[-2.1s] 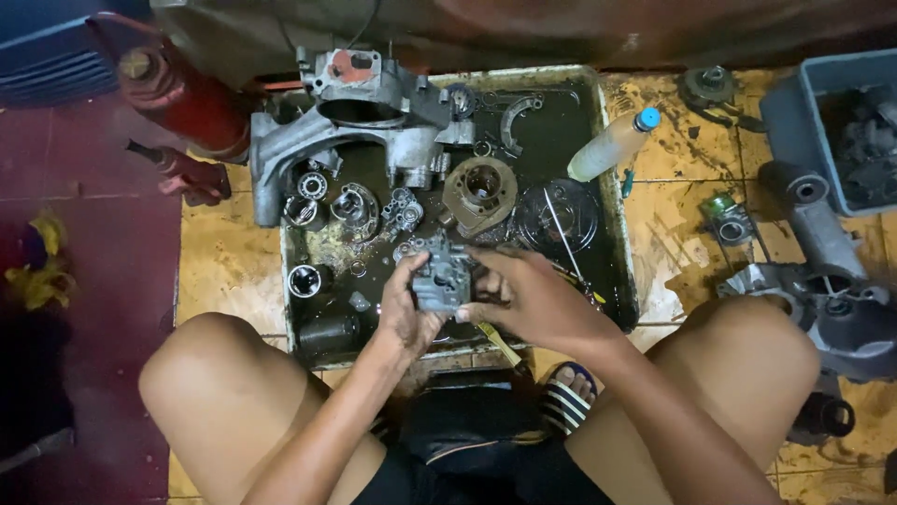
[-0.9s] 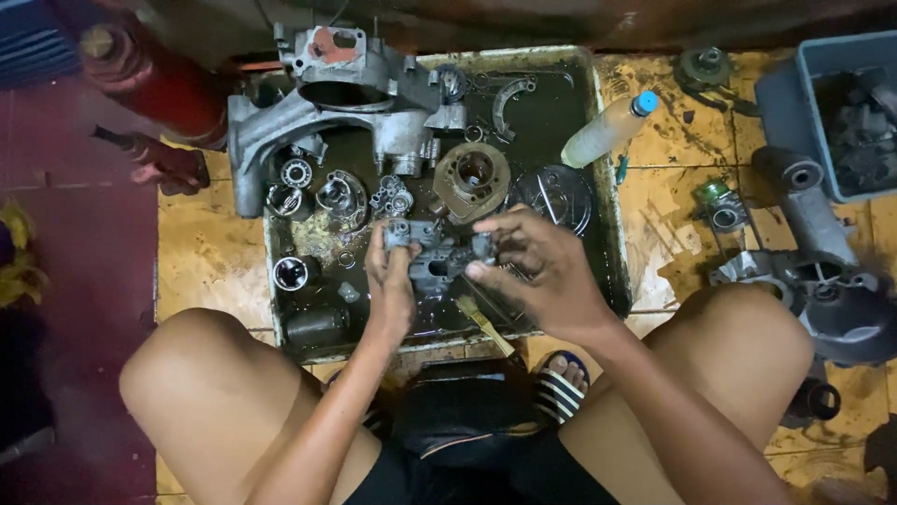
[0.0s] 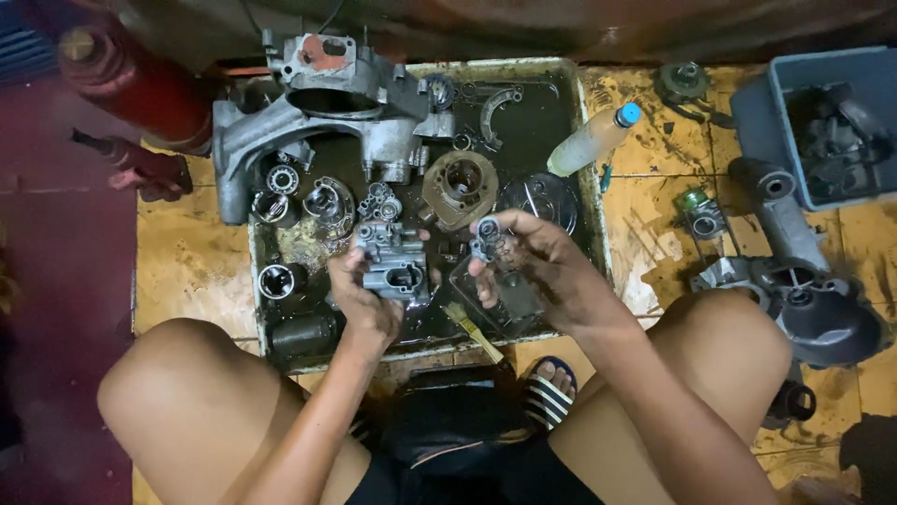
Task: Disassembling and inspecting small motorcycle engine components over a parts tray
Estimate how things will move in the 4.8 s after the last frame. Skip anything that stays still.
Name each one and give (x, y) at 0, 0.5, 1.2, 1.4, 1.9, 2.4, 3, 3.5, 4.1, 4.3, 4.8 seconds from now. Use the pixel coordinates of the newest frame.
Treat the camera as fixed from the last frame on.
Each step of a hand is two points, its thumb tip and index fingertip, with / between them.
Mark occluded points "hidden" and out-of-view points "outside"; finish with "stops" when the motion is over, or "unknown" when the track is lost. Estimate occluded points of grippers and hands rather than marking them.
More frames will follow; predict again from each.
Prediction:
grey carburetor body: (391, 262) (367, 253) (349, 256) (348, 254) (356, 251) (351, 246) (335, 249) (333, 251) (330, 246) stops
throttle slide with cap and spring: (485, 245) (465, 264) (474, 277) hidden hidden hidden hidden hidden hidden hidden hidden
left hand: (358, 251)/(380, 220) (325, 244)/(355, 218) (292, 234)/(341, 217) (289, 233)/(341, 218) (312, 231)/(352, 219) (304, 219)/(353, 215) (291, 225)/(331, 216) (295, 224)/(338, 220) (288, 220)/(330, 216) stops
right hand: (501, 252)/(475, 233) (463, 248)/(450, 230) (476, 285)/(471, 276) (481, 281)/(472, 272) (453, 309)/(453, 302) (456, 328)/(460, 330) (459, 318)/(439, 300) (447, 305)/(431, 291) (419, 302)/(423, 281) (420, 286)/(421, 282) (401, 257)/(398, 255)

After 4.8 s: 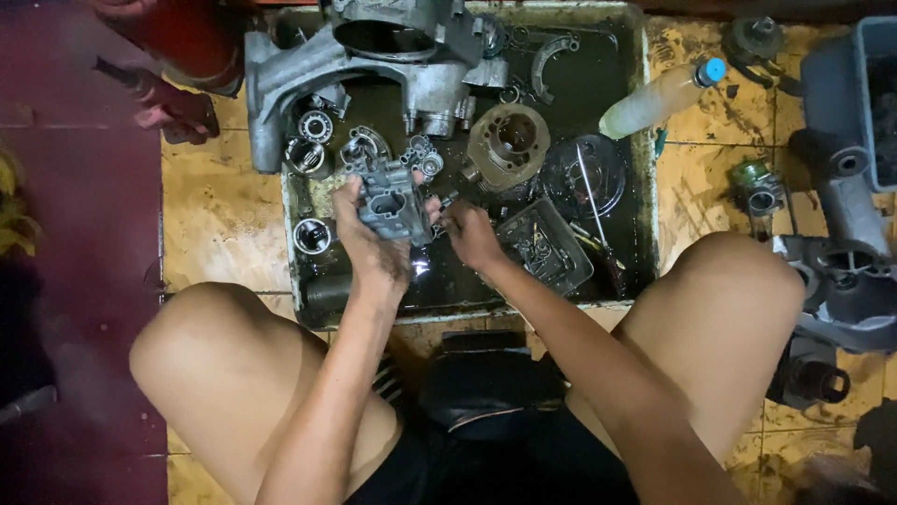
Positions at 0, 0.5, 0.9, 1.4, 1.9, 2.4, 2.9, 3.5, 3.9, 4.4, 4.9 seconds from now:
grey carburetor body: (392, 203) (390, 203) (389, 202) (391, 203) (393, 206) (402, 216) (395, 217) (361, 202) (334, 199) (317, 176) (309, 175)
left hand: (355, 171)/(389, 171) (350, 174)/(387, 163) (352, 168)/(391, 167) (355, 173)/(393, 166) (356, 175)/(394, 169) (365, 178)/(399, 178) (363, 177)/(385, 185) (316, 173)/(358, 161) (272, 188)/(318, 169) (247, 167)/(294, 141) (242, 167)/(280, 144)
right hand: (444, 220)/(440, 217) (426, 223)/(426, 227) (432, 222)/(431, 223) (427, 223)/(425, 225) (439, 235)/(434, 226) (438, 223)/(440, 236) (428, 213)/(433, 227) (469, 218)/(475, 219) (462, 218)/(465, 224) (388, 155)/(393, 144) (389, 151)/(396, 158)

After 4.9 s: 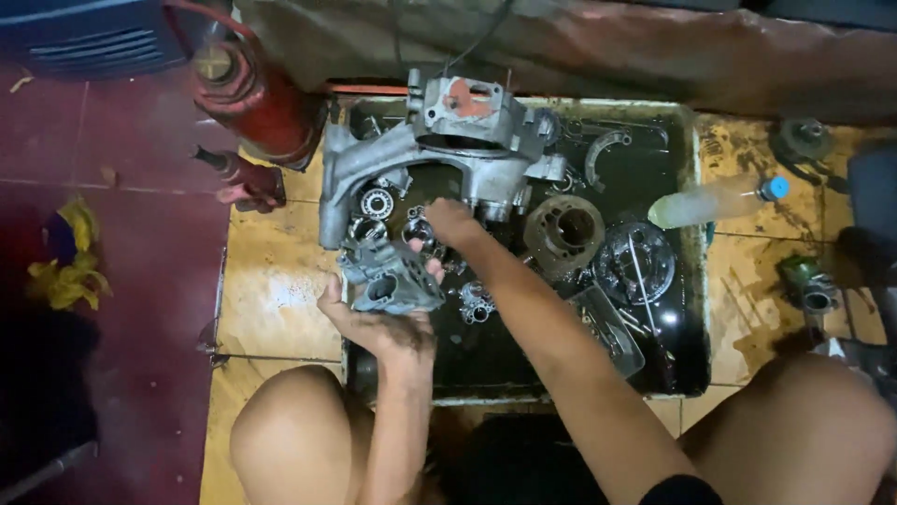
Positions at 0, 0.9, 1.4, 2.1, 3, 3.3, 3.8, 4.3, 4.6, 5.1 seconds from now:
grey carburetor body: (391, 278) (392, 274) (408, 278) (452, 335) (502, 362) (540, 377) (569, 402) (578, 406) (560, 411) (555, 399)
left hand: (335, 274)/(364, 245) (335, 268)/(373, 237) (361, 273)/(401, 243) (411, 318)/(451, 296) (468, 334)/(510, 326) (526, 343)/(540, 331) (547, 376)/(554, 356) (560, 368)/(568, 354) (540, 341)/(569, 362) (524, 348)/(540, 361)
right hand: (438, 222)/(444, 229) (433, 224)/(439, 228) (542, 317)/(534, 317) (631, 328)/(623, 325) (677, 371)/(669, 356) (640, 478)/(632, 356) (569, 446)/(594, 370) (563, 455)/(597, 373) (565, 461)/(578, 388) (574, 448)/(573, 375)

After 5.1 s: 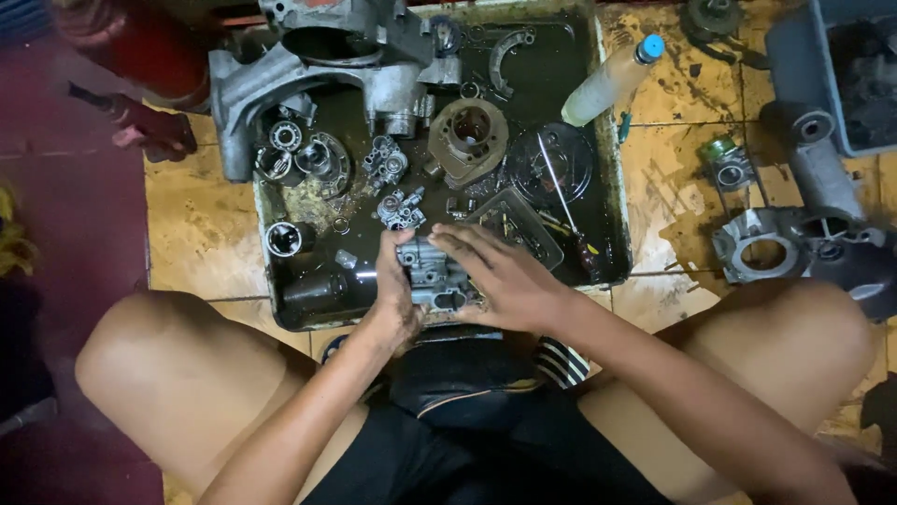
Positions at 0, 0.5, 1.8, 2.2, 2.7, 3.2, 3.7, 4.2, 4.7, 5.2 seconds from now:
grey carburetor body: (433, 274) (433, 268) (440, 264) (414, 250) (423, 242) (400, 231) (389, 230) (389, 231) (399, 233) (416, 229)
small dark carburetor fitting: hidden (454, 278) (471, 280) (503, 249) (517, 239) (518, 227) (506, 232) hidden hidden hidden
left hand: (404, 233)/(424, 245) (420, 223)/(434, 242) (441, 220)/(444, 245) (398, 205)/(412, 222) (398, 198)/(421, 214) (374, 190)/(406, 198) (360, 190)/(395, 193) (357, 194)/(387, 201) (359, 191)/(394, 197) (376, 191)/(407, 203)
right hand: (452, 314)/(434, 240) (459, 277)/(449, 266) (465, 299)/(464, 271) (491, 265)/(480, 251) (505, 260)/(497, 239) (518, 240)/(508, 226) (510, 248)/(500, 235) (502, 234)/(488, 218) (455, 192)/(445, 185) (427, 276)/(432, 200)

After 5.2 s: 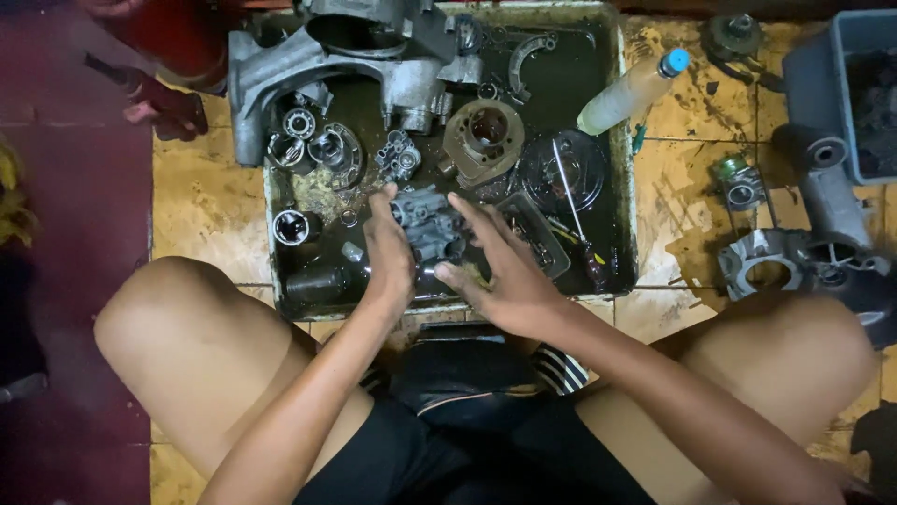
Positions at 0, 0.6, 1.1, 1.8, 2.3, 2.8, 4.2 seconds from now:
grey carburetor body: (428, 226) (461, 224) (463, 218) (459, 212) (460, 251) (470, 255) (428, 272)
left hand: (390, 184)/(419, 199) (433, 188)/(465, 188) (428, 182)/(462, 176) (407, 217)/(420, 176) (471, 299)/(423, 217) (471, 308)/(444, 232) (415, 306)/(414, 252)
right hand: (439, 274)/(449, 197) (482, 208)/(460, 185) (499, 197)/(462, 170) (507, 149)/(467, 145) (506, 196)/(464, 197) (543, 217)/(479, 208) (426, 239)/(421, 250)

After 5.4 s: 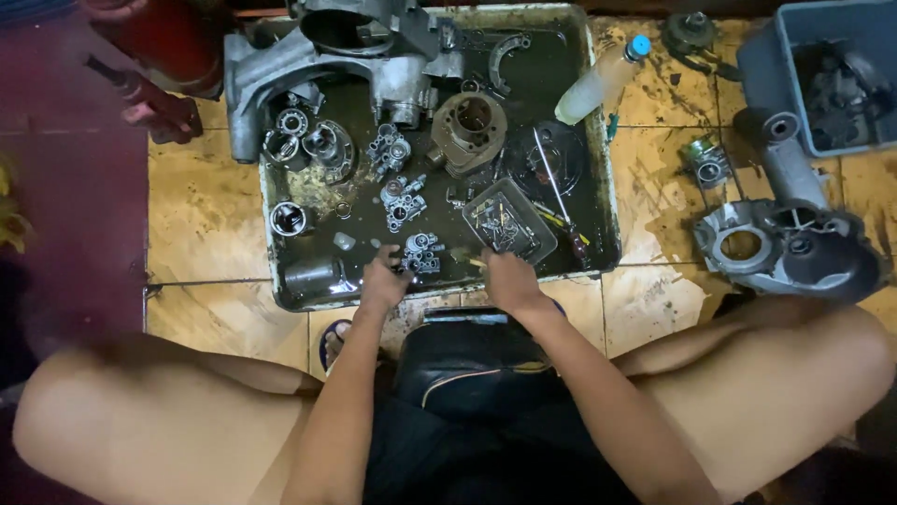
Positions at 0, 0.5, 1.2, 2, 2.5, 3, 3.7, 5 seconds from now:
yellow-handled paintbrush: (479, 264) (442, 246) (467, 254) (473, 272) (479, 273) (479, 273) (479, 273) hidden
long screwdriver with dark handle: (559, 201) (559, 201) (559, 201) (559, 201) (559, 196) (572, 198) (460, 195) (416, 207)
left hand: (410, 277)/(400, 253) (408, 276)/(398, 254) (411, 267)/(404, 264) (411, 267)/(401, 279) (414, 261)/(404, 283) (399, 260)/(401, 252) (407, 264)/(397, 263) (412, 256)/(396, 267)
right hand: (490, 282)/(490, 269) (455, 261)/(449, 254) (478, 265)/(473, 262) (482, 273)/(476, 281) (571, 235)/(569, 213) (588, 229)/(594, 229) (464, 182)/(481, 172) (411, 217)/(406, 197)

